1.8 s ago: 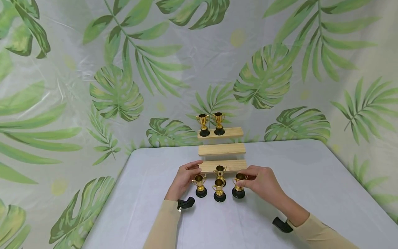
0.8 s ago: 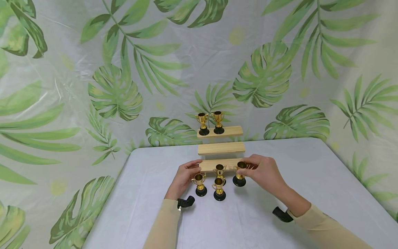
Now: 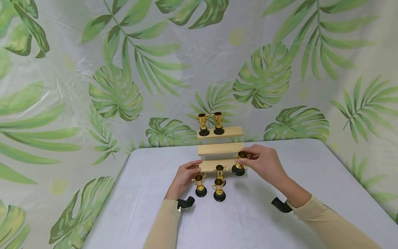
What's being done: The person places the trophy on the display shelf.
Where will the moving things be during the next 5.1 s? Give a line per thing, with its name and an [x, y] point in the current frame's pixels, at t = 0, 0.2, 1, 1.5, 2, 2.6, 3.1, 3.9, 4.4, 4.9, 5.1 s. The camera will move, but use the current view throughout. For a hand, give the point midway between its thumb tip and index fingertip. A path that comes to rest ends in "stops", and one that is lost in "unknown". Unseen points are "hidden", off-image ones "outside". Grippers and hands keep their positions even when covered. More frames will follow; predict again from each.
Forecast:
small gold trophy with black base: [240, 164] [240, 161] [240, 152] [240, 147] [240, 141] [239, 132] [238, 125] [236, 124] stops
right hand: [241, 157] [241, 154] [241, 144] [240, 139] [240, 134] [239, 125] [238, 118] [236, 116] [235, 114] stops

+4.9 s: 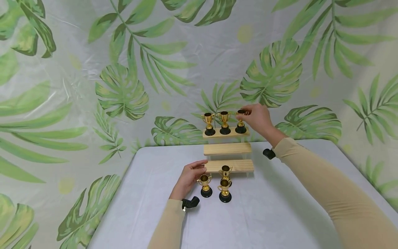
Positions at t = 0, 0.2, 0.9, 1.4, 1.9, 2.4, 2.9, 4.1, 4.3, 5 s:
right hand: [241, 113] [240, 114] [242, 111] [248, 108] [253, 109] [251, 122] [243, 139] [222, 175] [221, 179] [223, 185]

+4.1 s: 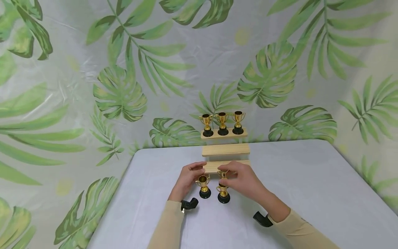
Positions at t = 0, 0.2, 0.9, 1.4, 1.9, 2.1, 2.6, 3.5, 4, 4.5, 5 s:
small gold trophy with black base: [223, 192] [223, 192] [224, 192] [223, 192] [224, 192] [224, 192] [224, 192] [225, 185] [226, 179] [226, 172] [225, 166]
right hand: [221, 175] [220, 179] [222, 185] [223, 185] [222, 186] [224, 186] [224, 187] [225, 180] [227, 174] [227, 167] [227, 161]

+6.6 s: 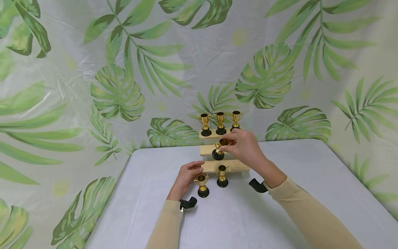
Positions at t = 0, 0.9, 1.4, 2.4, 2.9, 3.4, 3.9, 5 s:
small gold trophy with black base: [220, 150] [218, 146] [217, 144] stops
right hand: [222, 144] [219, 140] [216, 137] [213, 135] [214, 133] stops

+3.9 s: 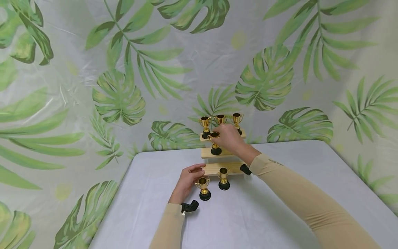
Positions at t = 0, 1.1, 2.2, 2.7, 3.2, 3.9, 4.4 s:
right hand: [214, 136] [215, 133] [222, 152] [223, 163] [224, 169] [222, 172] [222, 173]

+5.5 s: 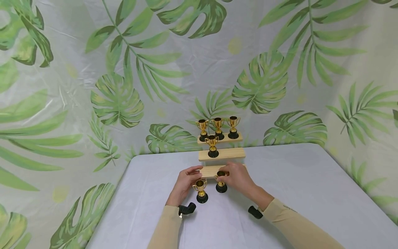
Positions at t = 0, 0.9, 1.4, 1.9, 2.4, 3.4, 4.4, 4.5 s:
small gold trophy with black base: [221, 182] [221, 183] [221, 181] [223, 178] [224, 178] [225, 174] [227, 167] [227, 167]
right hand: [220, 176] [220, 178] [221, 176] [222, 172] [223, 171] [224, 167] [226, 161] [226, 161]

